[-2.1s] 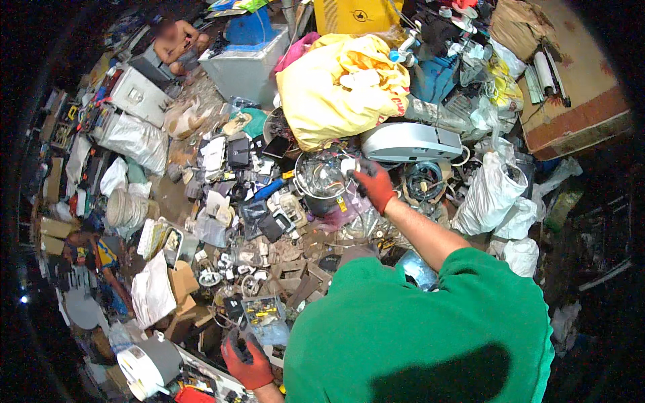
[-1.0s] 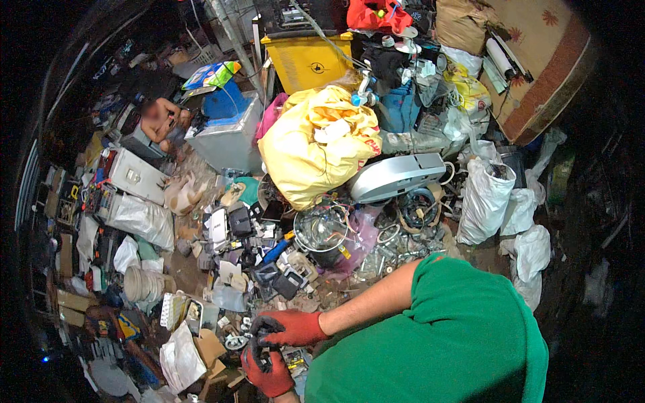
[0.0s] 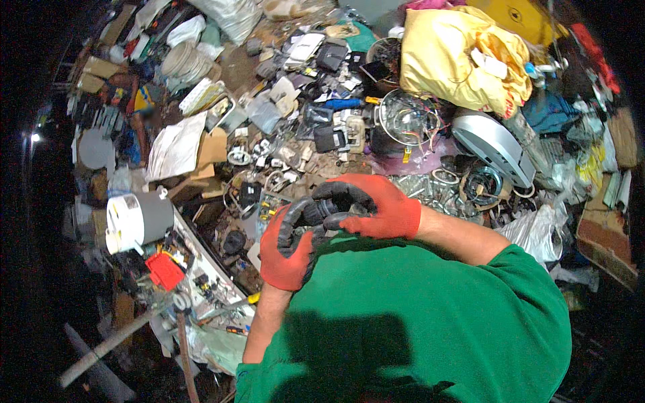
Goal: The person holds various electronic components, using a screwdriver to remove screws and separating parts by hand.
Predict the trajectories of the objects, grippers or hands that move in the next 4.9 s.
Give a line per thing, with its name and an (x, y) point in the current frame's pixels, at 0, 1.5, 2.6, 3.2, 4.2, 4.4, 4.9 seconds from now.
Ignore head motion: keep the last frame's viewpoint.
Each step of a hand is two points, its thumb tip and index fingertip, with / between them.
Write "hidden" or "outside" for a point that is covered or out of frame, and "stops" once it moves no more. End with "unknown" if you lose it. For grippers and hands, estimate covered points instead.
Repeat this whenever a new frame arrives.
black round plastic fitting: (317, 213) (249, 285) (252, 310) (273, 288) (253, 282) (257, 285) (263, 270)
left hand: (308, 234)/(292, 206) (253, 306)/(231, 296) (249, 330)/(237, 330) (242, 309)/(240, 310) (174, 384)/(172, 378) (207, 359)/(204, 352) (243, 301)/(241, 296)
right hand: (342, 229)/(326, 191) (251, 275)/(249, 271) (248, 309)/(249, 306) (270, 288)/(272, 283) (253, 282)/(251, 279) (251, 279)/(252, 281) (262, 271)/(264, 271)

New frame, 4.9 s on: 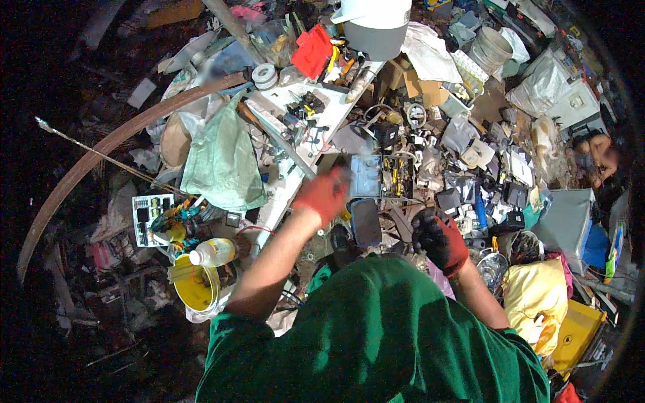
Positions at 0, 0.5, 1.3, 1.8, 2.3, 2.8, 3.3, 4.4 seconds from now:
black round plastic fitting: (423, 223) (435, 244) (438, 225) (441, 198) (395, 231) (391, 227) (445, 192) hidden
short black cable: hidden hidden (217, 126) (225, 158) (329, 221) (384, 225) (405, 199) hidden
left hand: (345, 188)/(340, 178) (289, 146)/(287, 144) (176, 97)/(181, 94) (183, 122)/(190, 120) (315, 187)/(329, 174) (375, 205)/(383, 183) (380, 234)/(383, 227) (360, 222)/(366, 200)
right hand: (426, 224)/(418, 221) (438, 238)/(429, 243) (445, 220)/(433, 222) (450, 202)/(443, 186) (403, 248)/(395, 217) (391, 260)/(389, 244) (448, 203)/(437, 179) (478, 157)/(476, 149)

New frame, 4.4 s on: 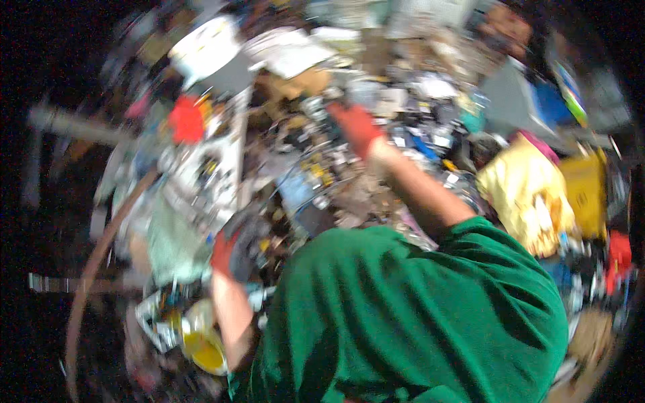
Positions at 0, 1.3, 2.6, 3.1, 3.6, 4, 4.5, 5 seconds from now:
left hand: (253, 235)/(251, 215) (410, 177)/(409, 164) (385, 169)/(379, 163) (390, 168)/(385, 163) (365, 187)/(352, 177) (276, 224)/(269, 226) (220, 235)/(206, 233) (219, 226)/(209, 223)
right hand: (324, 115)/(328, 108) (426, 201)/(436, 173) (521, 219)/(520, 214) (534, 203)/(535, 198) (506, 206)/(510, 199) (442, 199)/(434, 197) (429, 186)/(420, 185) (395, 223)/(389, 215)

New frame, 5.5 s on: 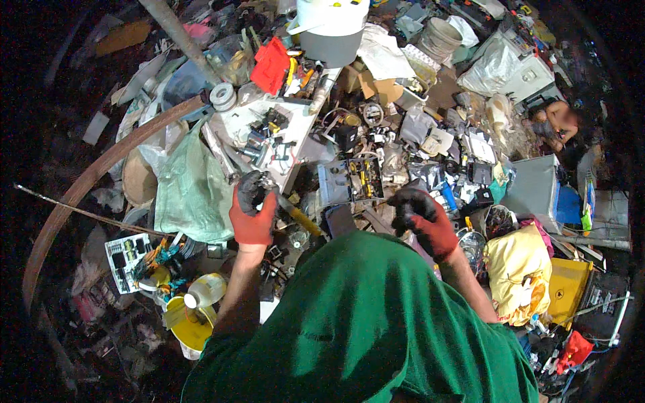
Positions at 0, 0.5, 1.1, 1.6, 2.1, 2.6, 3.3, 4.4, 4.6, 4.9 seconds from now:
black round plastic fitting: (403, 209) (385, 195) (412, 217) (407, 227) (397, 235) (392, 244) (390, 254) (383, 245) (381, 245) (382, 237)
small shiny metal socket: (266, 182) (355, 196) (392, 217) (388, 244) (362, 248) (374, 266) (374, 277) hidden hidden hidden
left hand: (270, 193)/(256, 175) (348, 211)/(348, 190) (392, 229)/(387, 206) (403, 246)/(399, 213) (379, 249)/(379, 223) (392, 263)/(384, 232) (390, 268)/(386, 241) (360, 249)/(352, 226) (352, 242)/(345, 225) (354, 231)/(352, 222)
right hand: (410, 218)/(401, 196) (402, 209)/(380, 185) (429, 208)/(410, 206) (424, 232)/(418, 215) (417, 257)/(420, 220) (417, 244)/(393, 224) (414, 253)/(395, 240) (397, 270)/(402, 238) (395, 268)/(401, 233) (397, 265)/(396, 220)

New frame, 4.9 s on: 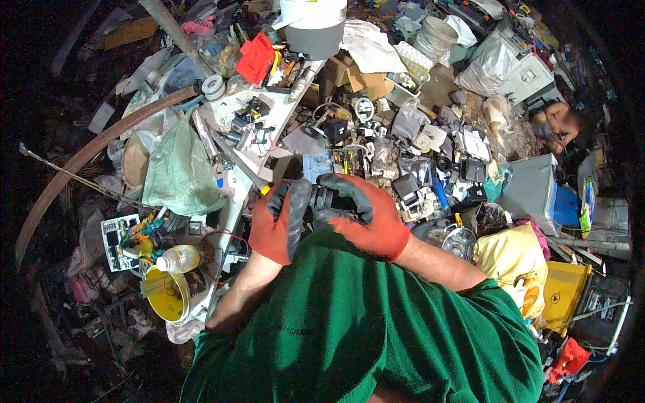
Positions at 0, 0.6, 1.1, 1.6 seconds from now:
left hand: (296, 192)/(300, 187) (297, 196)/(302, 187) (316, 216)/(309, 183) (317, 220)/(308, 188)
right hand: (334, 226)/(333, 179) (332, 220)/(332, 174) (345, 203)/(321, 184) (347, 207)/(322, 183)

